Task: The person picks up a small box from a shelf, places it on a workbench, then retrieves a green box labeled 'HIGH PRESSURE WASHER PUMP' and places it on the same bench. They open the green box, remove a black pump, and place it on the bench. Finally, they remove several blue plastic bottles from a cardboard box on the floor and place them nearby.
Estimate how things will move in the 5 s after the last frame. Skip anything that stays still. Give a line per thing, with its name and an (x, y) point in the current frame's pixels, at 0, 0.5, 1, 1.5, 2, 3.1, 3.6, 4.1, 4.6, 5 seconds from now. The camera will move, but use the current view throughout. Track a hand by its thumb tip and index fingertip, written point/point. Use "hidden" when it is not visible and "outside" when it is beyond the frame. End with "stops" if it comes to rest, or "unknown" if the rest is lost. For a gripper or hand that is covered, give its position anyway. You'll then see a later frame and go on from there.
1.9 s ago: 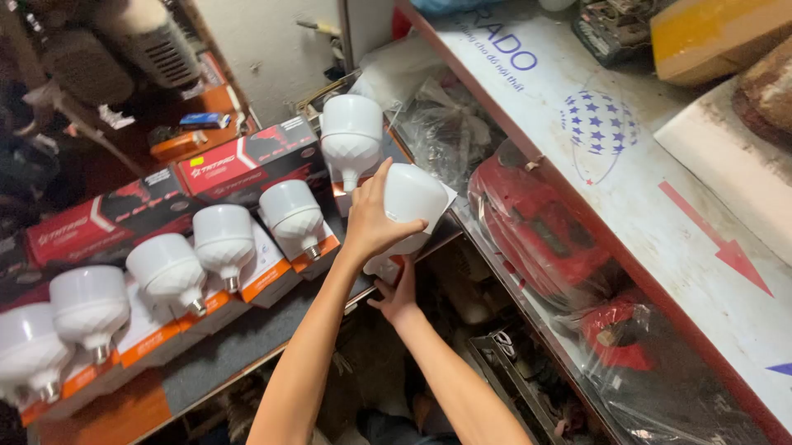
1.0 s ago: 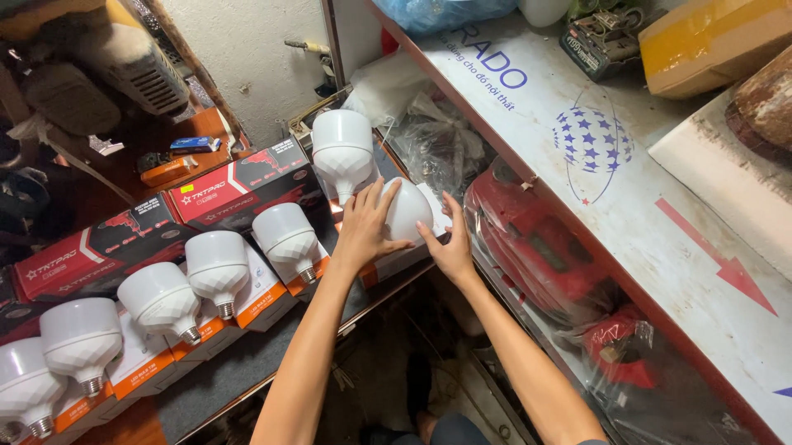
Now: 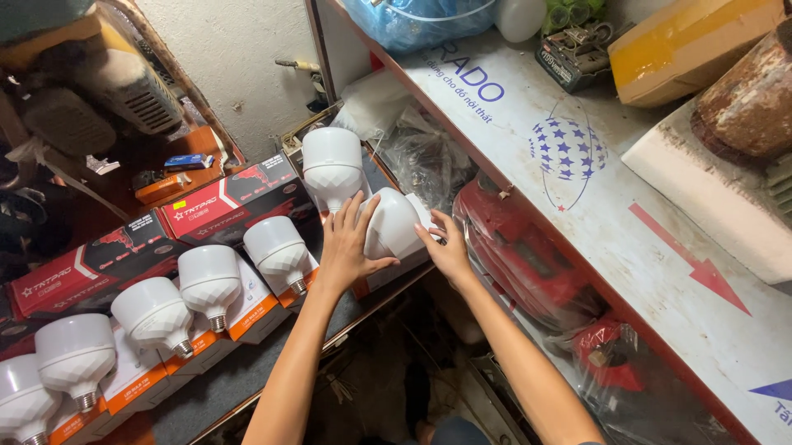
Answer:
large white LED bulb: (389, 226) (405, 221) (405, 221) (405, 221) hidden hidden hidden hidden hidden hidden
white and orange bulb carton: (396, 263) (422, 238) (422, 238) (422, 238) hidden hidden hidden hidden hidden hidden
left hand: (398, 267)/(375, 197) (420, 245)/(409, 196) (602, 275)/(646, 212) outside outside outside unknown
right hand: (418, 229)/(432, 211) (436, 243)/(444, 211) (648, 281)/(672, 246) outside outside outside unknown

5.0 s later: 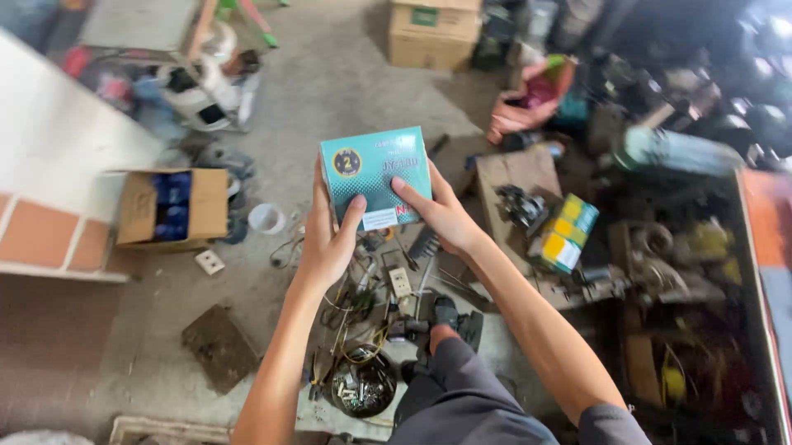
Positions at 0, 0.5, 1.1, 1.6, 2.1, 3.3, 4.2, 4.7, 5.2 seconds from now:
teal JY-180 box: (376, 179) (486, 137) (517, 135) (510, 163) (508, 159) (530, 141) stops
left hand: (359, 197)/(318, 152) (468, 149)/(445, 106) (505, 138)/(497, 112) (498, 162)/(495, 147) (495, 162)/(492, 142) (281, 163)/(224, 97) outside outside unknown
right hand: (398, 178)/(397, 150) (500, 145)/(507, 135) (528, 145)/(531, 147) (521, 170)/(520, 169) (514, 170)/(524, 166) (313, 143)/(264, 73) outside outside unknown

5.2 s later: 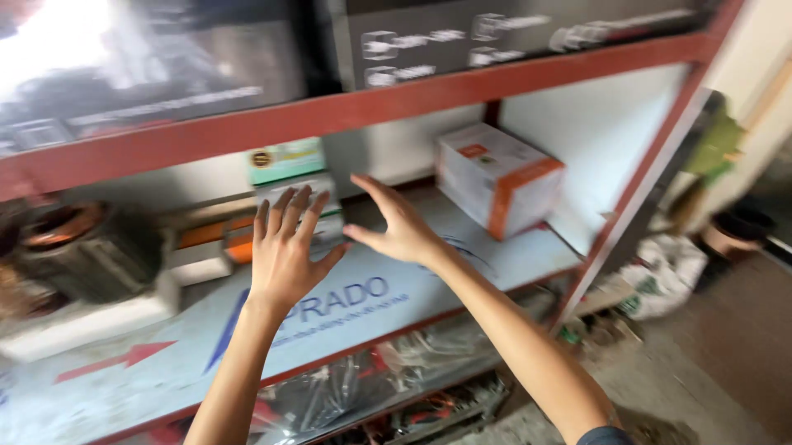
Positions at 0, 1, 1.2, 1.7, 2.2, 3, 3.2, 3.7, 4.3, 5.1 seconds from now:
teal JY-180 box: (286, 161) (306, 153) (309, 153) (355, 155) (620, 377) hidden hidden hidden hidden hidden
left hand: (345, 245)/(322, 193) (285, 134)/(274, 125) (292, 149)/(289, 140) (369, 208)/(327, 157) (503, 356)/(534, 320) unknown
right hand: (350, 232)/(356, 176) (325, 119)/(327, 113) (337, 126)/(332, 125) (421, 181)/(414, 164) outside/(682, 407) unknown

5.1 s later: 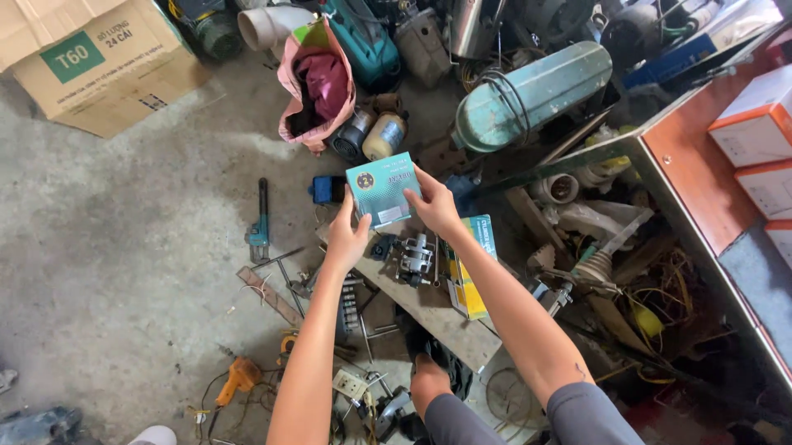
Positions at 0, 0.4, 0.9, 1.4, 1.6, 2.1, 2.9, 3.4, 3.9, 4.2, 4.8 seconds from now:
teal JY-180 box: (385, 192) (382, 192) (370, 128) stops
left hand: (367, 216)/(346, 183) (363, 216)/(342, 182) (304, 300)/(315, 261) outside outside unknown
right hand: (406, 192)/(411, 161) (401, 201)/(410, 160) (381, 298)/(353, 232) outside outside unknown

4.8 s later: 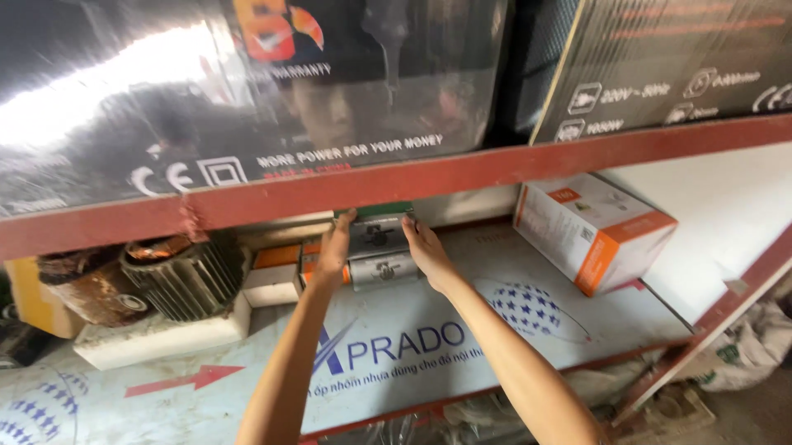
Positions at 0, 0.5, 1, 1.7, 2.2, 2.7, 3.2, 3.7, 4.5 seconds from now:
green HIGH PRESSURE WASHER PUMP box: (377, 229) (422, 242) outside hidden hidden hidden hidden hidden hidden
left hand: (346, 215)/(351, 214) (394, 284)/(368, 230) outside unknown
right hand: (404, 218)/(404, 230) (473, 259)/(474, 228) outside unknown

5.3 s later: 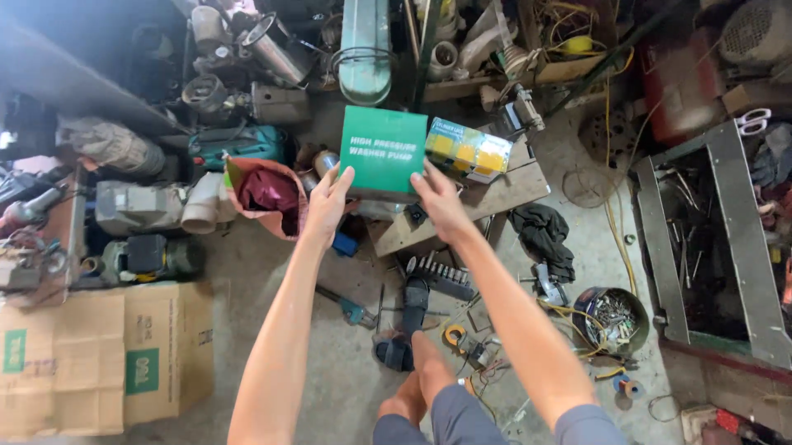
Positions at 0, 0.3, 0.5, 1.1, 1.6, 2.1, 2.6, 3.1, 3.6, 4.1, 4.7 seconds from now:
left hand: (349, 174)/(348, 160) (345, 167)/(347, 157) (337, 167)/(338, 156) (343, 170)/(334, 147) (446, 274)/(478, 243) (538, 439)/(621, 441) (684, 403)/outside outside outside outside outside
right hand: (413, 179)/(414, 159) (404, 174)/(406, 151) (399, 179)/(403, 160) (399, 195)/(413, 171) (505, 320)/(540, 285) outside outside outside outside outside outside

